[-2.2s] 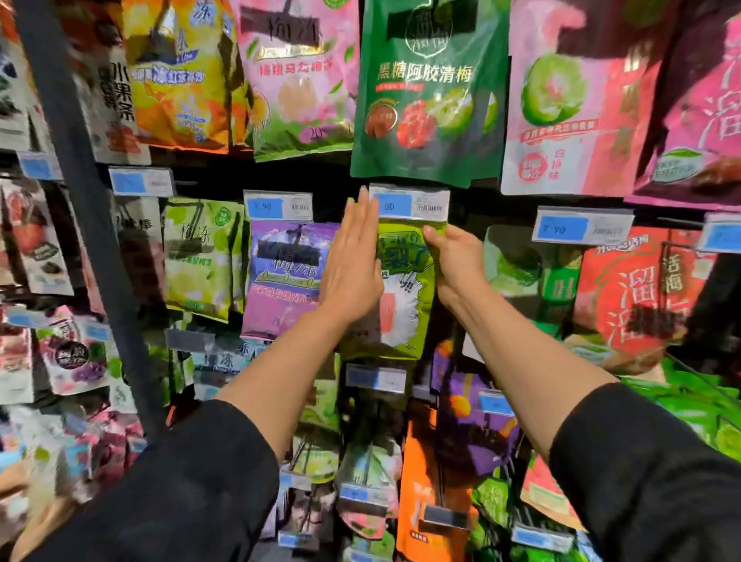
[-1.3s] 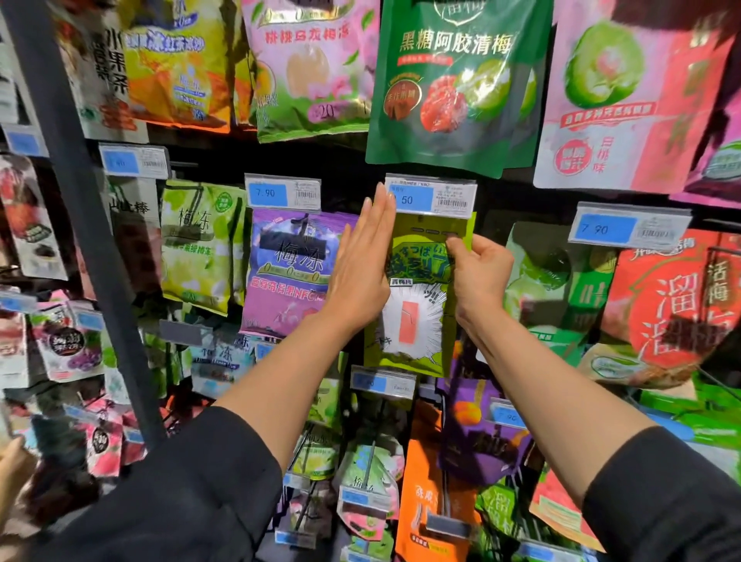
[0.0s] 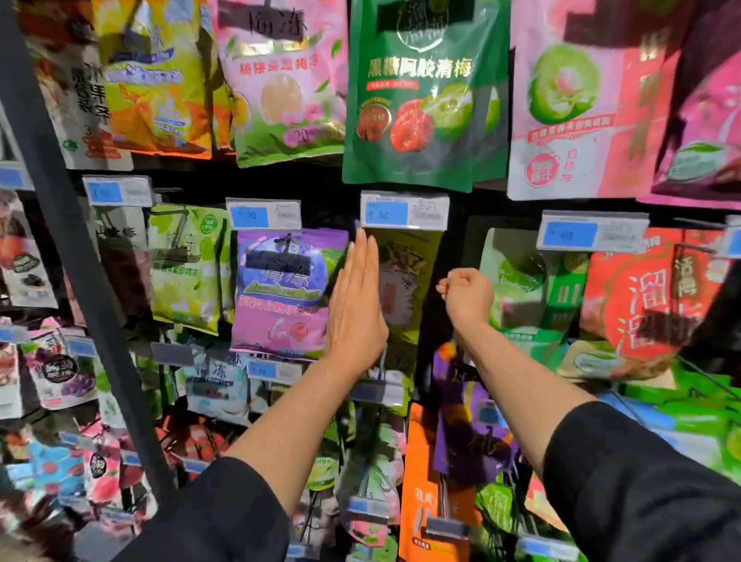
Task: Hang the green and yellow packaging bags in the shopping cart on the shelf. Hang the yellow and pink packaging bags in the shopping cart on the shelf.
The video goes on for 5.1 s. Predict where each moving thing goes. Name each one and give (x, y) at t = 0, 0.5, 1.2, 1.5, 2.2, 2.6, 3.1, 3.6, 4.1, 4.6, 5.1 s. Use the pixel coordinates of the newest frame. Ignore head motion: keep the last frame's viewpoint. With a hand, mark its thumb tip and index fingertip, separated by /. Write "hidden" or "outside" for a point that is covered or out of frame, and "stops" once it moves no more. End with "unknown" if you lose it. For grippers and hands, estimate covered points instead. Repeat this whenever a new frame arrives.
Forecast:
left hand: (368, 305)/(365, 238) outside outside outside outside outside outside outside outside outside outside
right hand: (455, 279)/(443, 277) outside outside outside outside unknown

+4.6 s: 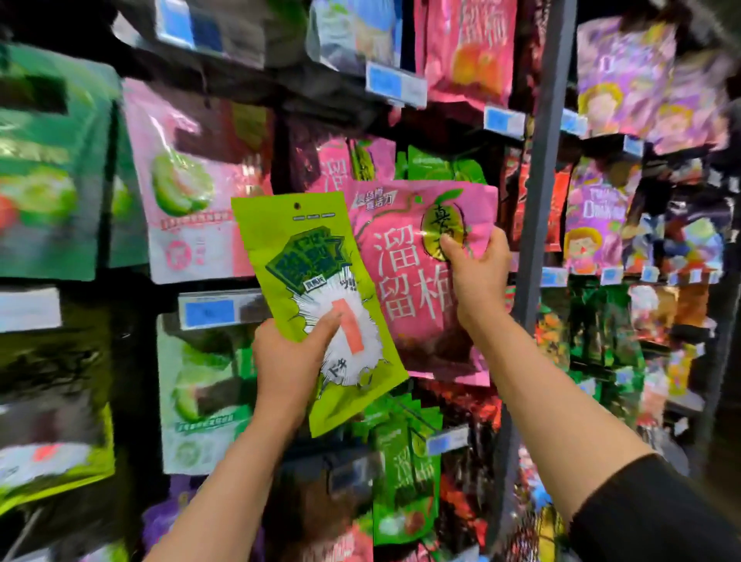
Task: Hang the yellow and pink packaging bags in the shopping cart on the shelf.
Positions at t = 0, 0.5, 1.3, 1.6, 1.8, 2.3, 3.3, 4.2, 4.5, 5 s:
yellow-green snack bag: (321, 307) (307, 222) (294, 252) (263, 288) (249, 316) (243, 391) (31, 465) (25, 436) (23, 445) (35, 430)
hot pink plum bag: (423, 278) (377, 197) (352, 207) (343, 206) (350, 204) (350, 243) stops
left hand: (343, 309)/(333, 312) (326, 219)/(300, 211) (308, 254)/(299, 245) (273, 291)/(270, 283) (257, 319)/(256, 312) (252, 409)/(241, 390) outside outside outside outside
right hand: (444, 242)/(462, 233) (397, 149)/(419, 151) (381, 174)/(420, 165) (349, 209)/(395, 195) (355, 210)/(398, 200) (274, 294)/(290, 276) (60, 381)/(51, 385) (52, 360)/(33, 363) (47, 368)/(25, 371) (59, 358)/(38, 371)

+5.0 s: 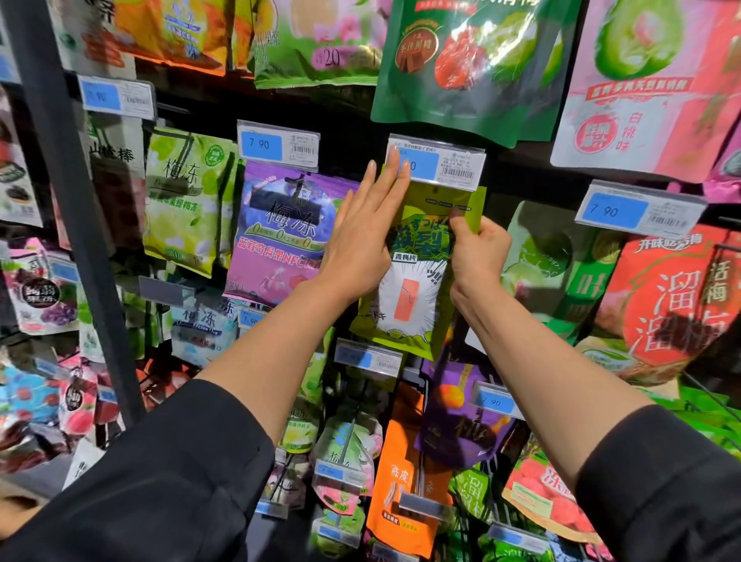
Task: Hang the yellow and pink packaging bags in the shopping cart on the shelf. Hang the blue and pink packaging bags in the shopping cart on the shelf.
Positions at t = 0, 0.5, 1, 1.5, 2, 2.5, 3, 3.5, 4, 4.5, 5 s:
yellow-green snack bag: (415, 269) (413, 263) (407, 270) (412, 251) stops
left hand: (364, 242)/(401, 163) (366, 242)/(400, 161) (365, 247)/(399, 163) (368, 247)/(401, 167) (698, 534)/(717, 489) outside outside outside outside outside outside
right hand: (447, 217)/(441, 223) (435, 203)/(434, 207) (431, 205)/(433, 211) (453, 246)/(453, 253) outside outside outside unknown

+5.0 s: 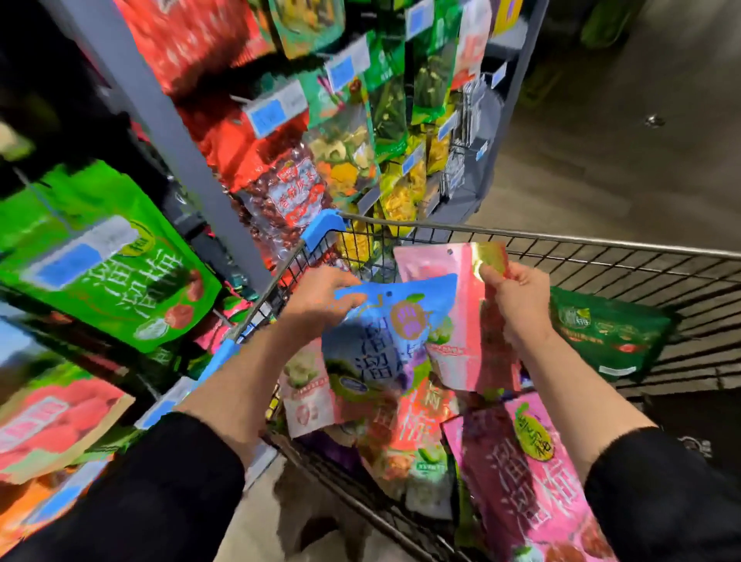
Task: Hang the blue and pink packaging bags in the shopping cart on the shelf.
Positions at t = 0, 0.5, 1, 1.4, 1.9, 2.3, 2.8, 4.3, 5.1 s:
light pink peach-plum bag: (463, 315) (198, 261) hidden hidden hidden hidden hidden hidden hidden
blue plum bag: (382, 342) outside hidden hidden hidden hidden hidden hidden outside
left hand: (366, 293)/(351, 307) outside unknown
right hand: (476, 269)/(483, 279) (190, 134)/(197, 163) unknown

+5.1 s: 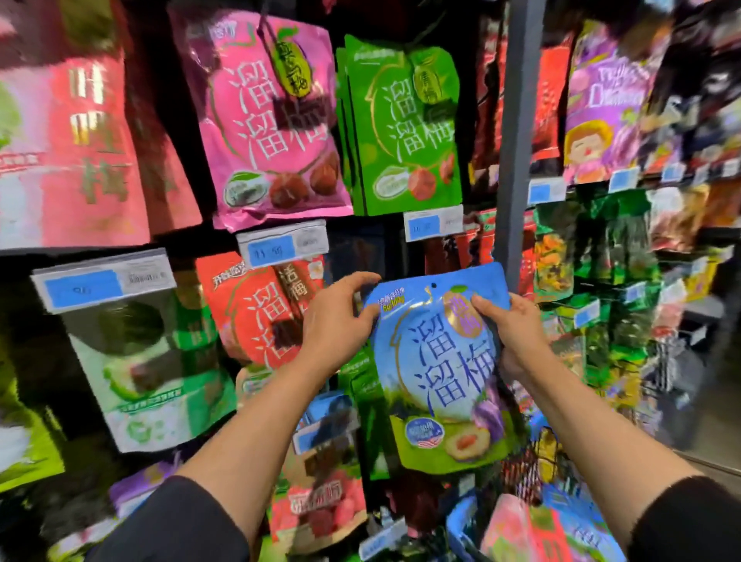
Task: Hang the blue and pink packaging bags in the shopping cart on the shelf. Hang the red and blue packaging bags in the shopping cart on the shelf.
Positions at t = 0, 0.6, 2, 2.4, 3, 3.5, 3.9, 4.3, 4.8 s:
blue plum bag: (446, 369) (437, 319) (429, 303) (411, 302) (406, 296) (401, 307) stops
left hand: (379, 307)/(379, 278) (388, 273)/(418, 220) (392, 273)/(416, 222) (386, 288)/(412, 230) (398, 307)/(410, 245) (553, 509)/(548, 465) outside outside outside
right hand: (469, 303)/(468, 297) (459, 262)/(461, 260) (452, 257)/(466, 268) (428, 287)/(457, 265) (434, 301)/(457, 272) (623, 500)/(642, 494) outside outside outside

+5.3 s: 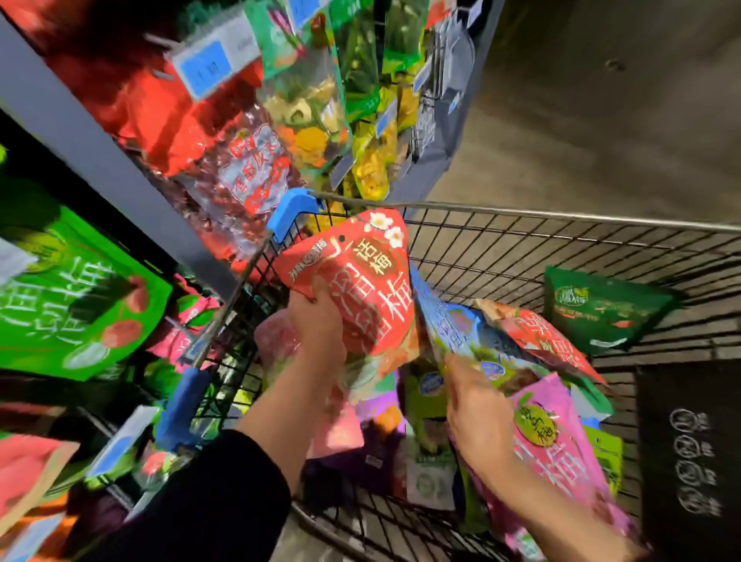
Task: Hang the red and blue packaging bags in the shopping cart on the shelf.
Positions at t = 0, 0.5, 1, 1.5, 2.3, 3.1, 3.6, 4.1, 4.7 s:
red plum bag: (357, 295) (325, 349) (321, 351) (286, 286) hidden hidden hidden hidden hidden
blue plum bag: (446, 336) (419, 364) (405, 365) (406, 302) (10, 76) outside outside outside outside
left hand: (316, 275)/(315, 279) (320, 342)/(298, 341) (319, 346)/(298, 347) (278, 295)/(268, 290) unknown
right hand: (462, 392)/(450, 368) (416, 360)/(437, 342) (412, 313)/(408, 317) (427, 253)/(425, 249) unknown

